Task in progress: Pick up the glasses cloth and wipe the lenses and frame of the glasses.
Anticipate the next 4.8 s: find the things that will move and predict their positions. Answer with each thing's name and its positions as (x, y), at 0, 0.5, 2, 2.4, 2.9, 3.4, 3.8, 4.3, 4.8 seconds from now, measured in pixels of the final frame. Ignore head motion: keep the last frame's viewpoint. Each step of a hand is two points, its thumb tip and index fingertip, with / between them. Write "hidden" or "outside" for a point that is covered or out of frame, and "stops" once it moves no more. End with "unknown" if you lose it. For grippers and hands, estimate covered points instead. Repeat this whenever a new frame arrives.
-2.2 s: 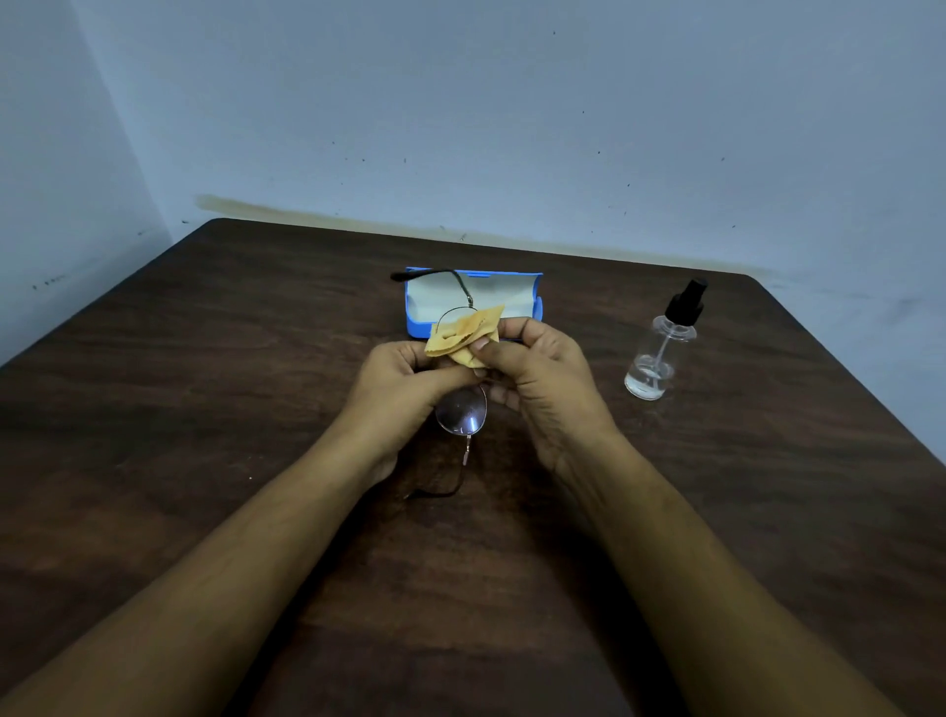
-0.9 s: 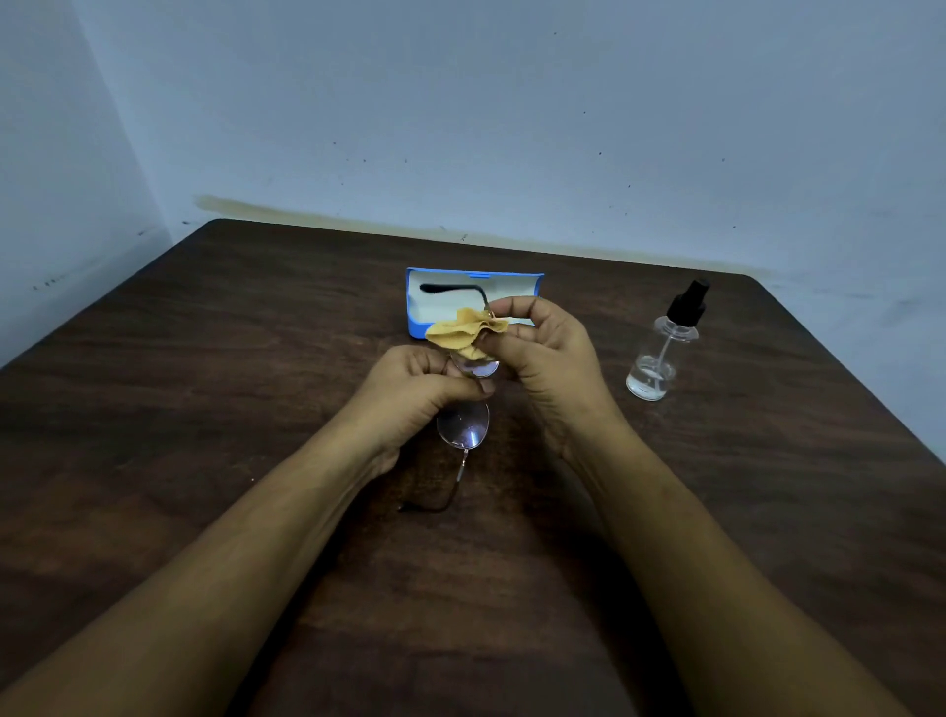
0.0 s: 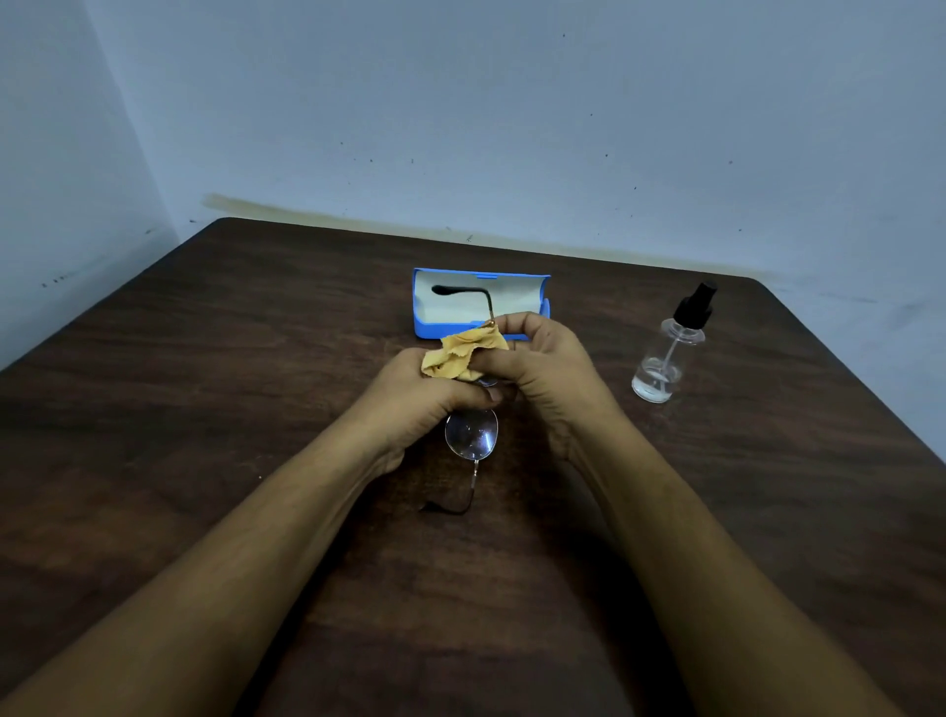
wire-frame glasses: (476, 396) (474, 396) (473, 393) (470, 392) (470, 391) (467, 390) (468, 388) (472, 394) (459, 360)
yellow glasses cloth: (463, 353) (481, 359) (472, 342) (493, 362) (508, 342) (498, 353) (493, 357) (479, 352) (504, 360)
left hand: (497, 401)/(499, 380) (499, 403)/(484, 399) (495, 394)/(489, 393) (488, 397)/(472, 404) (496, 396)/(472, 404) (489, 395)/(468, 403) (493, 396)/(474, 400) (500, 398)/(491, 398) (470, 359)/(465, 371)
right hand: (469, 368)/(483, 334) (467, 373)/(470, 360) (469, 335)/(488, 321) (484, 373)/(499, 340) (497, 350)/(521, 321) (486, 367)/(508, 337) (487, 369)/(507, 338) (458, 360)/(491, 325) (494, 355)/(503, 343)

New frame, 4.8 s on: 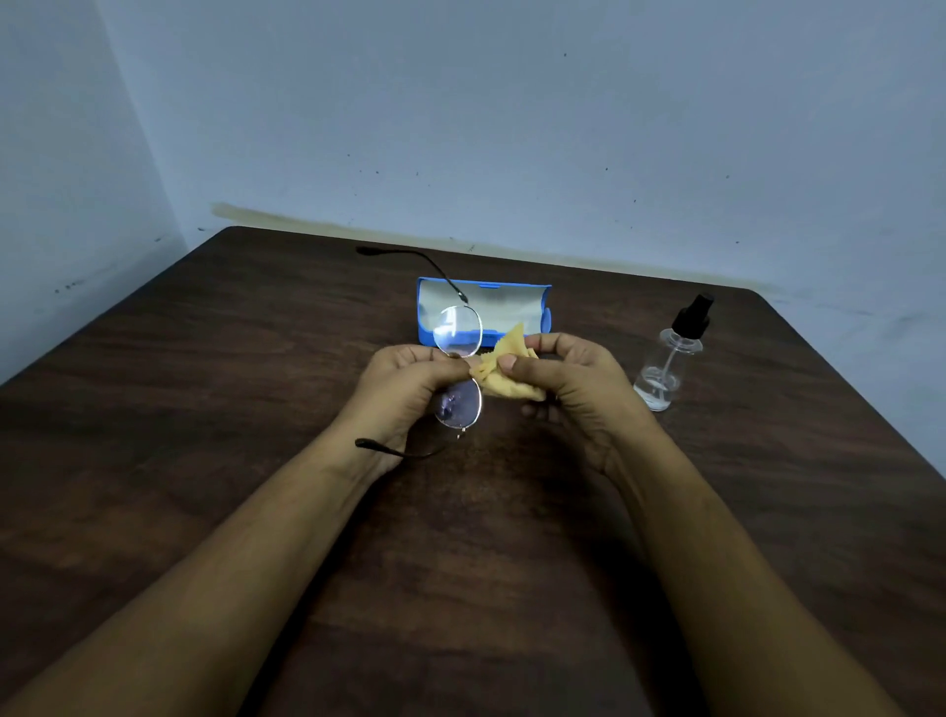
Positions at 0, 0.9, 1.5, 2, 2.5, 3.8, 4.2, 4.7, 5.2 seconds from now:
wire-frame glasses: (463, 368) (443, 350) stops
yellow glasses cloth: (507, 368) (465, 382) (464, 372) (467, 389) (467, 394) (472, 375) (474, 379) (459, 387) (464, 378)
left hand: (474, 367)/(469, 378) (459, 339)/(462, 349) (457, 344)/(462, 345) (461, 347)/(465, 349) (470, 347)/(470, 355) (462, 336)/(465, 353) (469, 342)/(474, 357) stops
right hand: (497, 364)/(506, 352) (457, 378)/(474, 367) (458, 368)/(456, 351) (469, 380)/(462, 389) (472, 390)/(464, 389) (475, 365)/(482, 396) (468, 390)/(474, 382) (454, 385)/(444, 395) (457, 376)/(461, 385)

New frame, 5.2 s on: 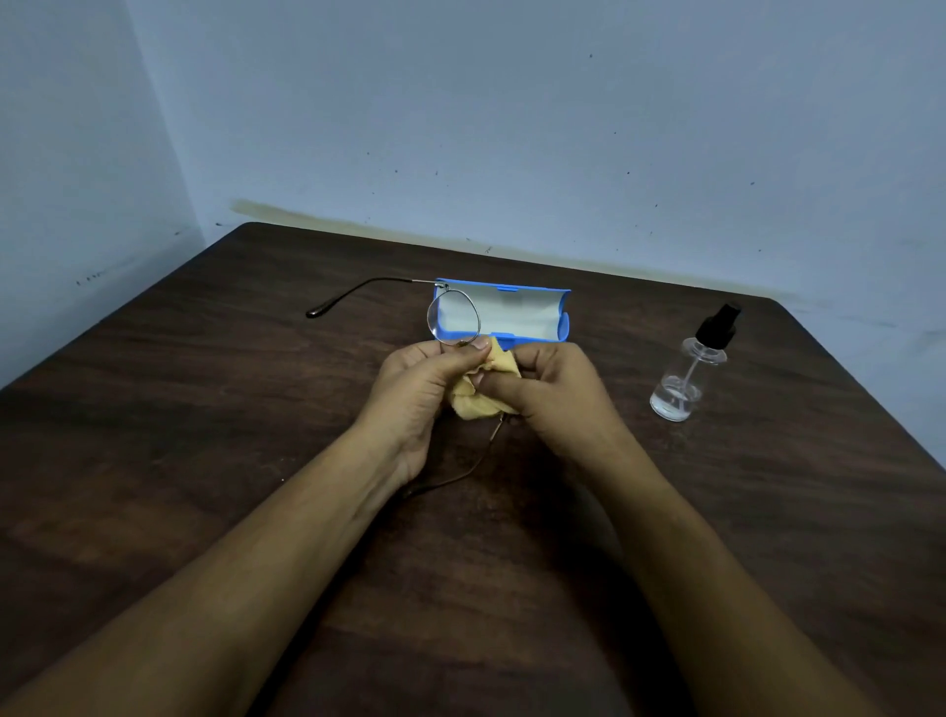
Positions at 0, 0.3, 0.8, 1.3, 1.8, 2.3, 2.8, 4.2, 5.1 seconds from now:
yellow glasses cloth: (482, 381) (489, 391) (491, 384) (476, 399) (488, 398) (484, 400) (492, 387) (506, 372) (497, 399)
right hand: (476, 380)/(478, 388) (479, 390)/(475, 393) (495, 368)/(496, 400) (474, 398)/(465, 407) (479, 401)/(474, 395) (479, 399)/(468, 393) (493, 368)/(484, 395) (513, 356)/(515, 365) (488, 384)/(482, 397)

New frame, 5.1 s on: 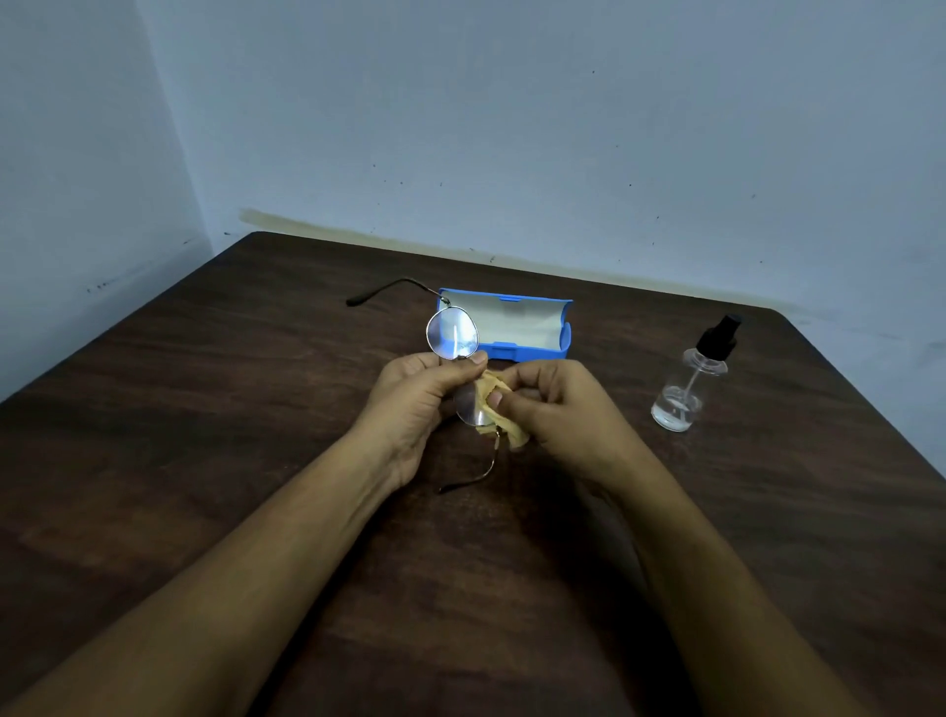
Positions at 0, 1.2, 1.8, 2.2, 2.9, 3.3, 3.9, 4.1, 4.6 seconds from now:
wire-frame glasses: (467, 368) (477, 368) (477, 378) (457, 382) (485, 398) (479, 412) (468, 409) (485, 411) (503, 440)
yellow glasses cloth: (498, 408) (508, 431) (510, 438) (544, 367) (492, 388) (492, 420) (482, 411) (517, 361) (504, 416)
left hand: (488, 361)/(491, 378) (491, 362)/(487, 375) (438, 316)/(442, 305) (443, 305)/(450, 294) (468, 321)/(473, 309) (474, 331)/(480, 321) (468, 327)/(472, 319) (469, 334)/(475, 326) (498, 357)/(499, 347)
right hand: (490, 394)/(483, 406) (494, 415)/(488, 430) (499, 423)/(488, 440) (554, 350)/(529, 350) (507, 376)/(481, 383) (486, 415)/(478, 420) (496, 390)/(479, 396) (532, 357)/(506, 361) (493, 378)/(484, 410)

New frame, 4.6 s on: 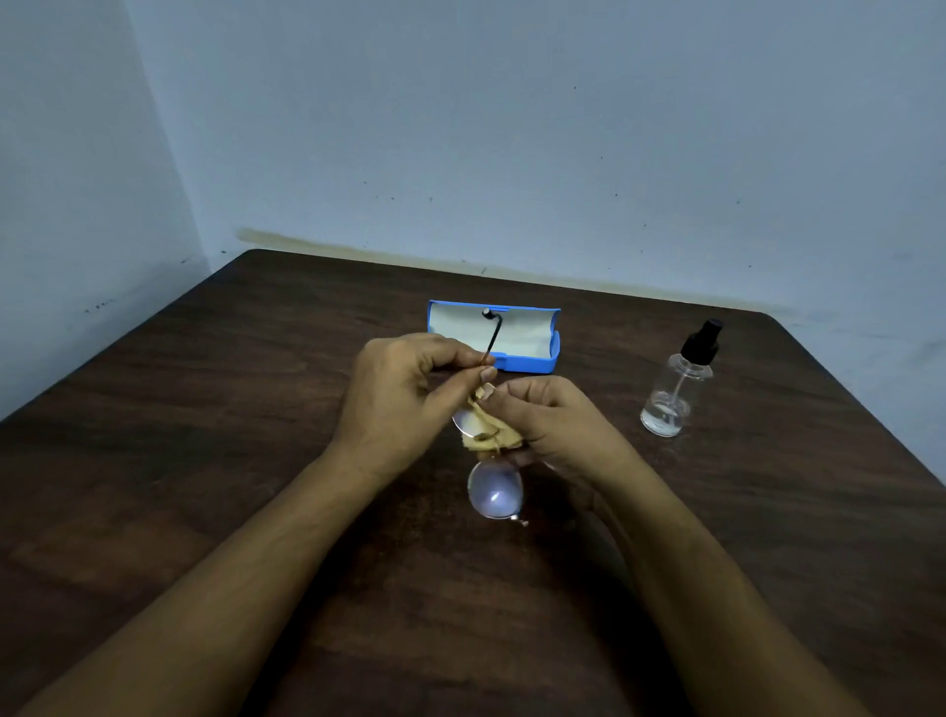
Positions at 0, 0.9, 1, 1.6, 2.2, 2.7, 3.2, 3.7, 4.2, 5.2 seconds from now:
wire-frame glasses: (489, 449) (503, 435) (502, 434) (498, 448) (480, 451) (468, 452) (476, 453) (476, 428) (483, 421) (455, 372)
yellow glasses cloth: (491, 426) (542, 369) (528, 374) (492, 406) (470, 430) (462, 421) (480, 418) (495, 380) (464, 388) (474, 398)
left hand: (483, 368)/(484, 359) (467, 367)/(470, 359) (467, 367)/(470, 358) (478, 378)/(476, 371) (472, 372)/(470, 372) (470, 373)/(468, 373) (472, 374)/(472, 376) (455, 354)/(455, 349) (462, 346)/(460, 340) (406, 315)/(404, 304)
right hand: (478, 389)/(472, 421) (539, 350)/(531, 362) (523, 357)/(531, 355) (499, 406)/(490, 391) (483, 421)/(459, 419) (487, 413)/(449, 411) (498, 409)/(464, 404) (515, 388)/(498, 380) (489, 401)/(456, 387) (499, 409)/(466, 389)

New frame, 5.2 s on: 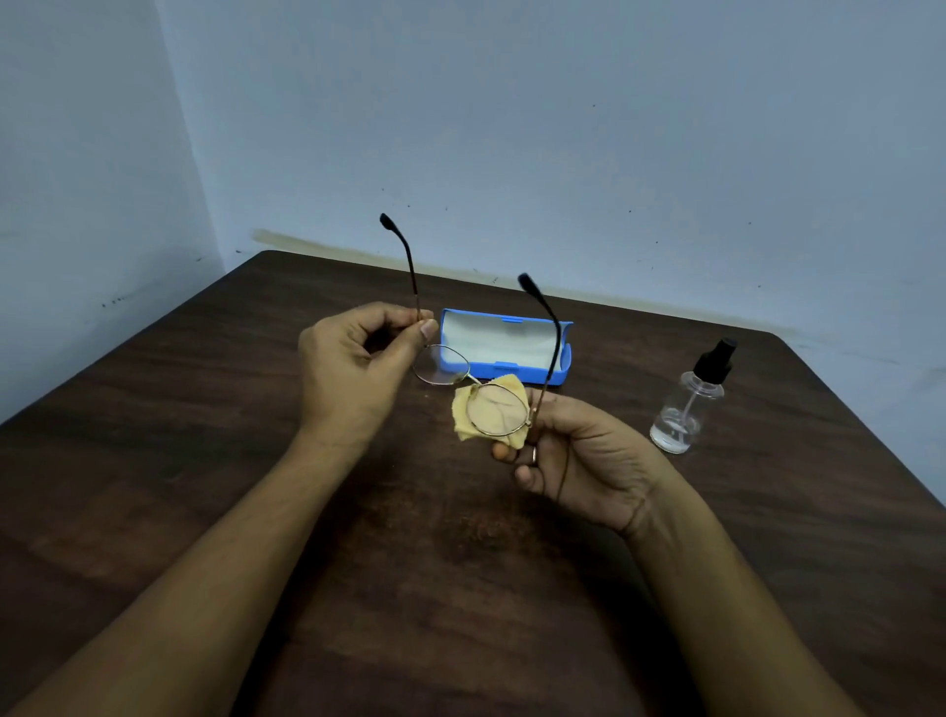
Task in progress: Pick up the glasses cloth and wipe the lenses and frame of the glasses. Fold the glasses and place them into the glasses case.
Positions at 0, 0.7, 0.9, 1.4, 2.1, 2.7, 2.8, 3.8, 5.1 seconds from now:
wire-frame glasses: (471, 383) (498, 354) (497, 349) (473, 366) (481, 372) (478, 374) (479, 373) (497, 391) (507, 410)
yellow glasses cloth: (491, 409) (524, 379) (540, 374) (583, 375) (584, 379) (566, 413) (556, 440) (544, 481) (544, 481)
left hand: (425, 324)/(424, 313) (435, 329)/(434, 319) (433, 330)/(433, 320) (413, 330)/(412, 323) (421, 336)/(422, 330) (420, 342)/(418, 337) (421, 342)/(419, 337) (440, 355)/(441, 351) (459, 403)/(474, 395)
right hand: (515, 422)/(482, 400) (537, 393)/(518, 370) (552, 385)/(535, 362) (597, 385)/(588, 358) (595, 376)/(585, 359) (567, 414)/(560, 403) (557, 434)/(551, 424) (573, 375)/(565, 362) (564, 418)/(555, 406)

